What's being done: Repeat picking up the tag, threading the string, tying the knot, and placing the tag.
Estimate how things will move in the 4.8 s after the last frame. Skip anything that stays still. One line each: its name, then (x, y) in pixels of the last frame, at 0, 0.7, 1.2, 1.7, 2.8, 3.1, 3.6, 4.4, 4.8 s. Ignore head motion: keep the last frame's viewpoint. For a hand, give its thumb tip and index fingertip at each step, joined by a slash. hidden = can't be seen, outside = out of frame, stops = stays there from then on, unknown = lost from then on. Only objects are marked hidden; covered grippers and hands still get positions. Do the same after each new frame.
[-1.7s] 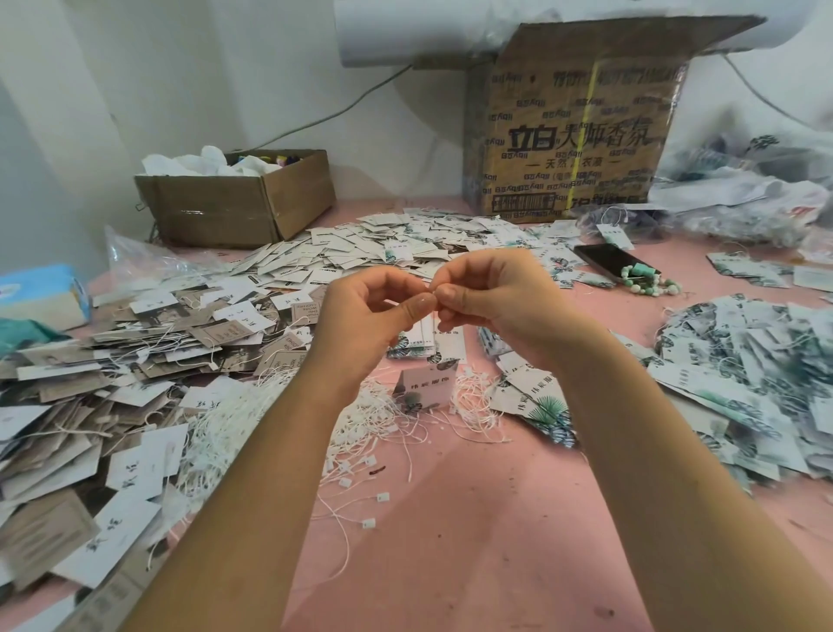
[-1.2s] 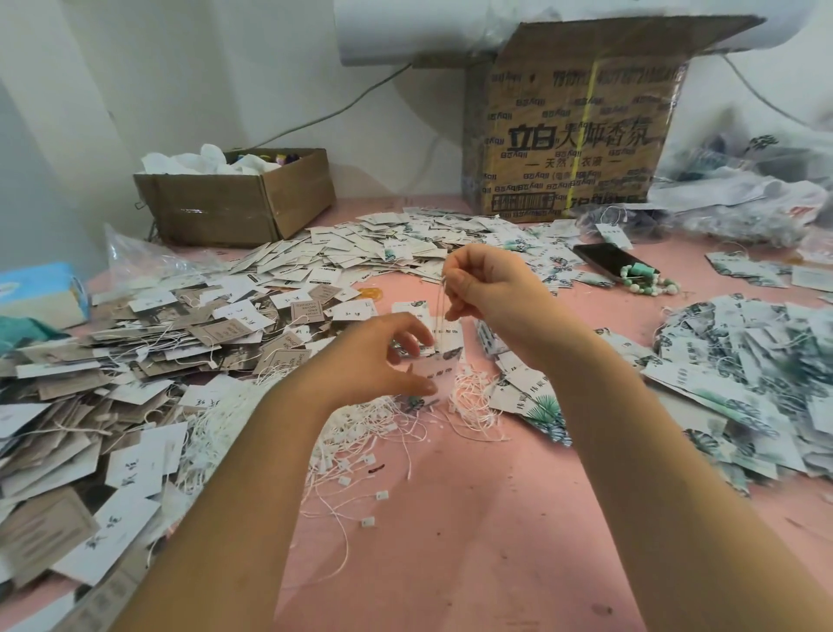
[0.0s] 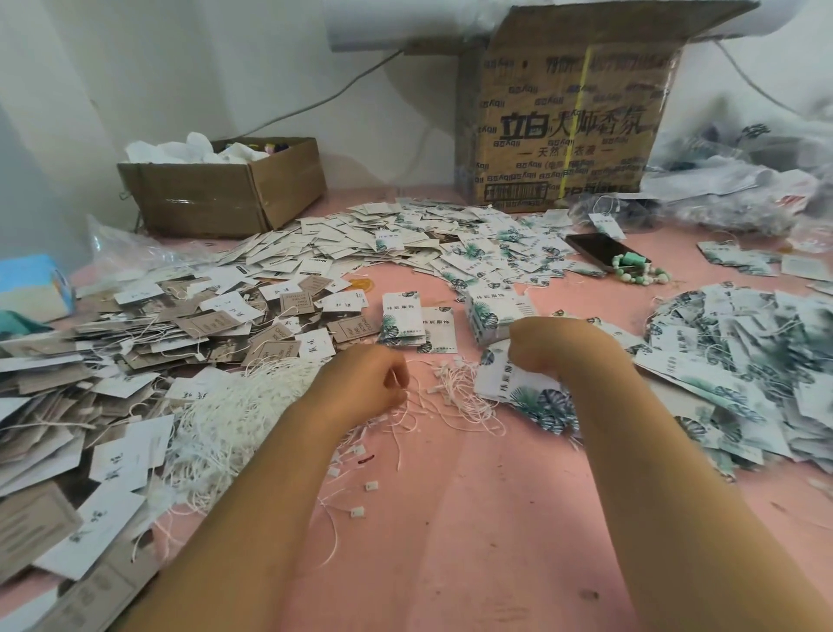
white leaf-print tag: (498, 311) (498, 311) hidden hidden (492, 312) (490, 308) (488, 309) (394, 305) (379, 347)
white string with fastener: (402, 388) (412, 350) (420, 343) (435, 316) hidden hidden hidden hidden hidden
left hand: (406, 392)/(409, 386) (411, 336)/(416, 340) (416, 334)/(415, 342) (395, 330)/(401, 349) (400, 351)/(395, 310) (397, 351)/(399, 320) (387, 343)/(391, 318) (390, 335)/(366, 301) (369, 331)/(382, 334)
right hand: (525, 346)/(504, 342) (412, 349)/(415, 337) (427, 327)/(423, 339) (464, 304)/(478, 323) (497, 331)/(501, 300) (504, 324)/(496, 308) (512, 287)/(507, 300) (404, 312)/(406, 310) (398, 365)/(399, 352)

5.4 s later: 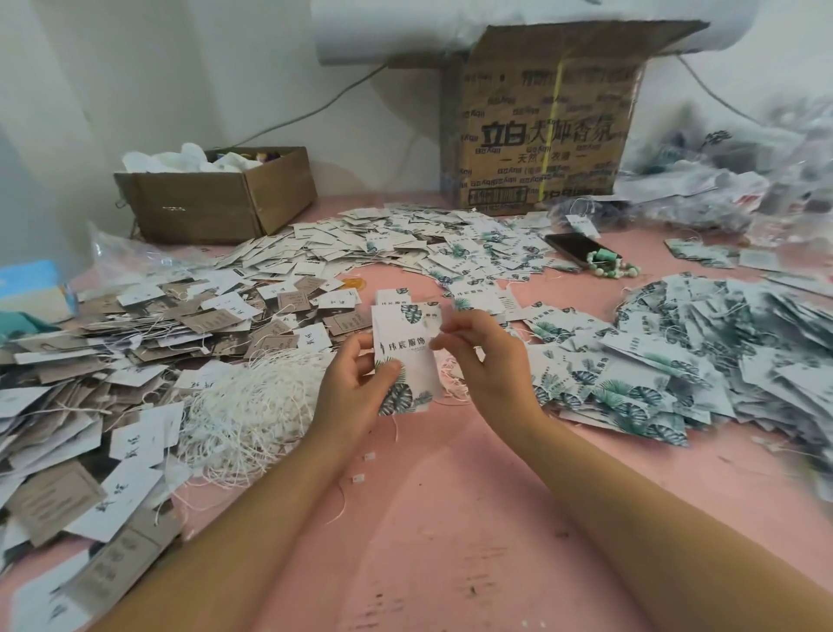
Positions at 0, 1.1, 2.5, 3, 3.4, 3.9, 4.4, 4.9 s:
white leaf-print tag: (406, 356) (425, 373) (415, 377) (427, 374) (419, 382) (396, 374) (414, 375) (413, 397)
white string with fastener: (437, 336) (435, 329) (422, 330) (420, 328) (400, 335) (397, 330) (404, 333) (417, 340)
left hand: (395, 361)/(392, 341) (422, 385)/(419, 351) (415, 355)/(422, 330) (399, 350)/(429, 330) (398, 338)/(406, 336) (356, 321)/(370, 327) (346, 317)/(349, 315) (415, 346)/(416, 330)
right hand: (439, 336)/(440, 330) (437, 334)/(433, 334) (425, 332)/(420, 334) (426, 324)/(421, 328) (411, 331)/(410, 332) (441, 330)/(441, 338) (463, 317)/(456, 322) (415, 326)/(414, 323)

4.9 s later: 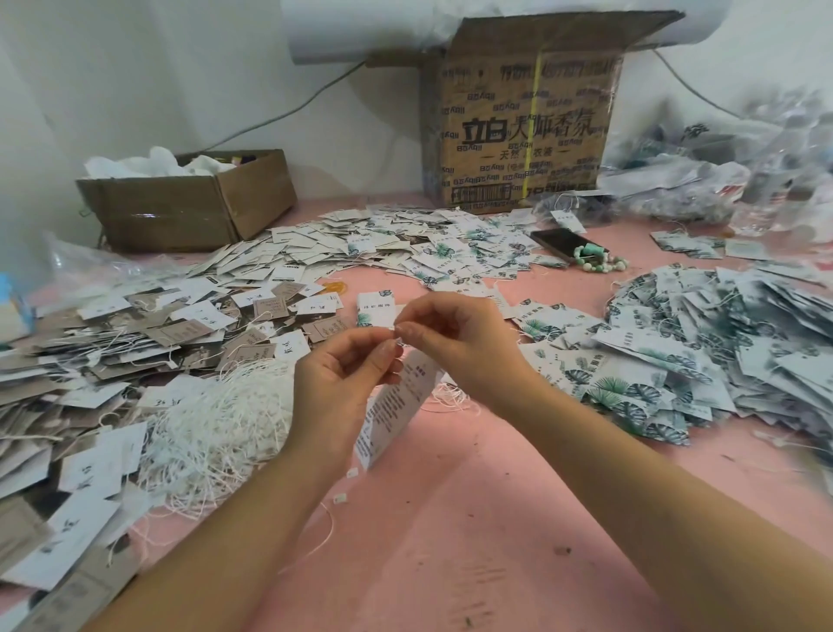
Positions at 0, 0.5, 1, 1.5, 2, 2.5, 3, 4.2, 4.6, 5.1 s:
white leaf-print tag: (396, 407) (397, 412) (394, 413) (398, 415) (390, 422) (403, 395) (382, 379) (549, 381) (577, 369) (577, 369)
white string with fastener: (398, 344) (392, 348) (393, 349) (395, 353) (393, 360) (394, 323) (429, 308) hidden hidden hidden
left hand: (396, 350)/(396, 333) (383, 345)/(389, 344) (387, 345)/(391, 350) (394, 352)/(394, 350) (401, 368)/(392, 359) (444, 415)/(426, 357) (393, 356)/(385, 319) (387, 388)/(396, 369) (391, 395)/(399, 381) (386, 384)/(389, 353)
right hand: (396, 330)/(394, 326) (391, 343)/(381, 336) (392, 338)/(388, 340) (391, 348)/(395, 346) (390, 360)/(390, 358) (399, 304)/(401, 316) (448, 285)/(449, 286) (549, 346)/(549, 344) (408, 366)/(399, 347) (395, 371)/(389, 357)

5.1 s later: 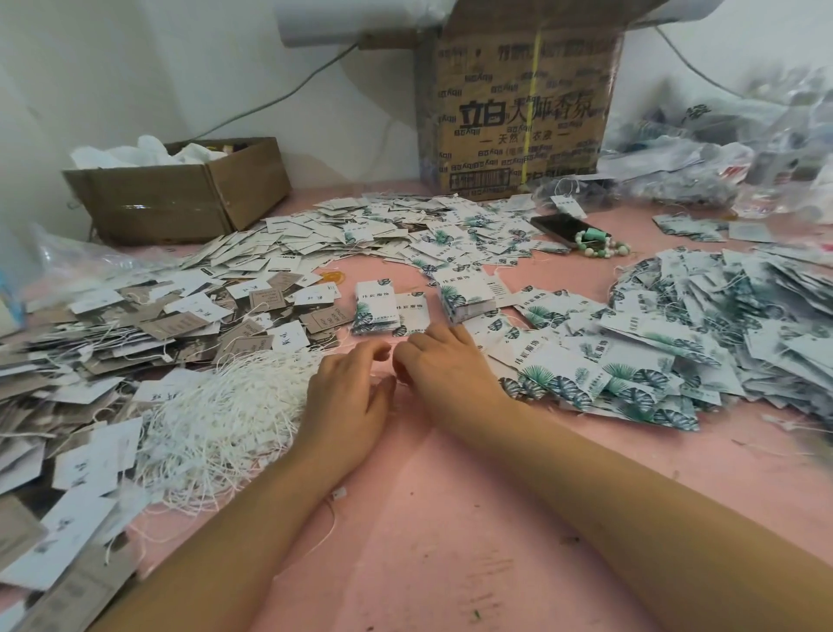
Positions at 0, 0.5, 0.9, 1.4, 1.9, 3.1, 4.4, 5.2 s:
white leaf-print tag: (463, 289) (463, 289) (463, 289) (463, 284) (462, 278) (394, 312) (381, 321) (395, 327)
white string with fastener: (392, 369) (426, 332) (413, 323) hidden hidden (392, 358) (417, 286) (403, 287)
left hand: (387, 374)/(390, 343) (371, 351)/(384, 364) (412, 319)/(414, 326) (386, 305)/(384, 289) (384, 324)/(375, 317) (372, 336)/(361, 315) (377, 328)/(375, 294) (394, 325)/(390, 276)
right hand: (396, 360)/(390, 347) (473, 300)/(476, 310) (433, 342)/(401, 296) (446, 292)/(439, 276) (453, 309)/(454, 305) (382, 352)/(376, 345) (417, 284)/(415, 287) (406, 285)/(401, 292)

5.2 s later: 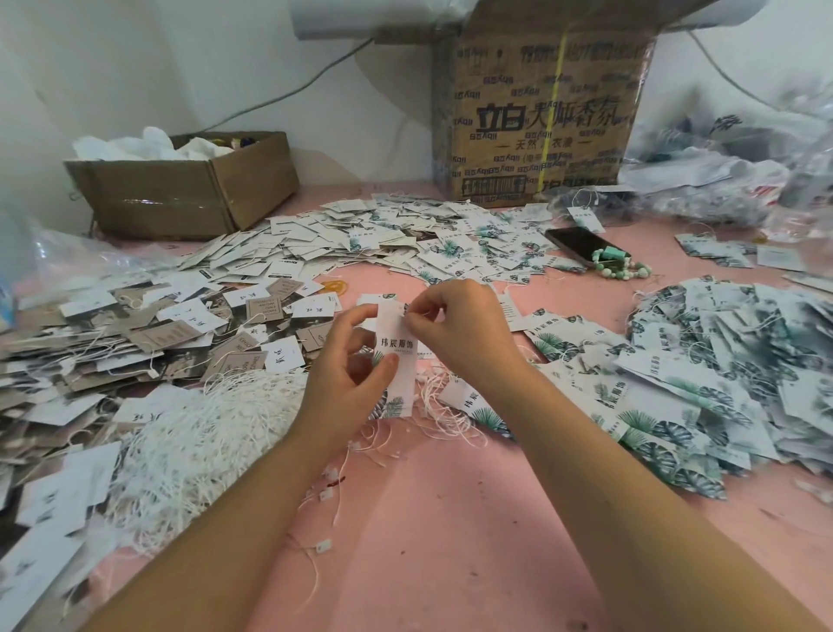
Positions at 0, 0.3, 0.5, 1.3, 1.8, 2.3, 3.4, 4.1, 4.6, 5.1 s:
white leaf-print tag: (394, 358) (390, 354) (386, 339) (387, 357) (379, 361) (372, 339) (360, 370) (359, 370) (354, 370) (348, 368)
white string with fastener: (406, 313) (397, 310) (389, 305) (376, 313) (370, 313) (377, 310) (398, 304) (390, 304) (387, 305) (381, 301)
left hand: (394, 354)/(391, 306) (388, 353)/(380, 312) (386, 328)/(383, 289) (374, 316)/(381, 311) (378, 314)/(383, 318) (351, 288)/(369, 299) (378, 292)/(376, 276) (376, 283)/(382, 277) (379, 282)/(385, 278) (374, 275)/(379, 276)
right hand: (409, 311)/(404, 318) (403, 309)/(397, 319) (397, 304)/(390, 314) (378, 311)/(375, 312) (374, 320)/(375, 322) (378, 314)/(391, 323) (415, 281)/(413, 272) (380, 284)/(377, 278) (385, 285)/(383, 274) (386, 281)/(375, 276)

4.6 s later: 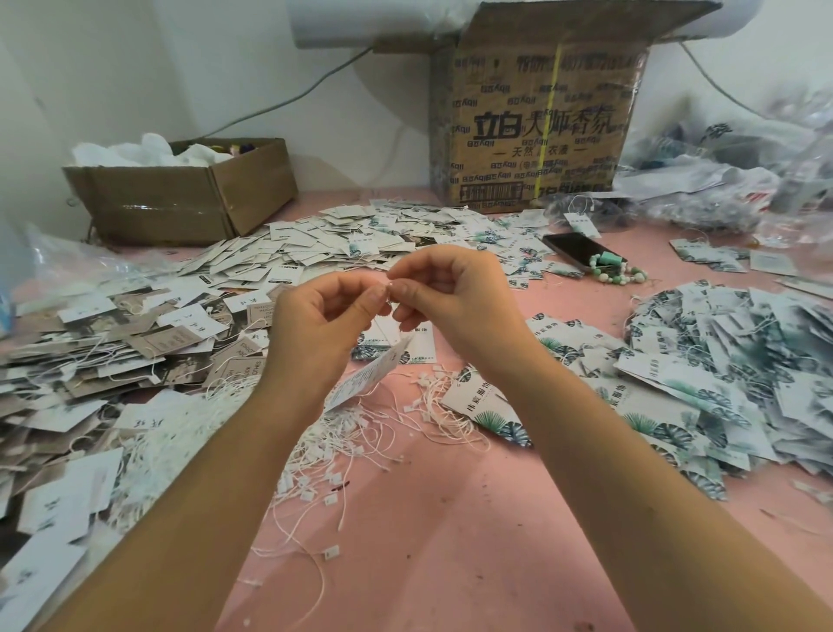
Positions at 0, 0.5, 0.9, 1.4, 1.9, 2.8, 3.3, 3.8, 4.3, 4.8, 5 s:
white leaf-print tag: (368, 373) (363, 371) (364, 373) (369, 379) (401, 372) (442, 344) (524, 396) (525, 412) stops
white string with fastener: (392, 310) (386, 306) (385, 309) (379, 313) (410, 282) hidden hidden hidden hidden hidden hidden
white string with fastener: hidden hidden hidden hidden hidden hidden (421, 401) (426, 368) (433, 348) (444, 317) hidden
left hand: (384, 287)/(390, 283) (379, 281)/(384, 282) (379, 282)/(383, 283) (384, 281)/(381, 287) (430, 371)/(415, 312) (392, 294)/(372, 280) (417, 407)/(418, 407) (417, 355)/(416, 354) (421, 370)/(423, 354) (390, 359)/(394, 360) (377, 359)/(367, 323)
right hand: (389, 290)/(388, 279) (391, 287)/(380, 281) (389, 286)/(379, 282) (377, 290)/(372, 284) (418, 258)/(413, 262) (438, 327)/(434, 332) (523, 369)/(524, 360) (433, 360)/(455, 394) (430, 307)/(419, 313) (501, 287)/(486, 280) (480, 327)/(479, 298)

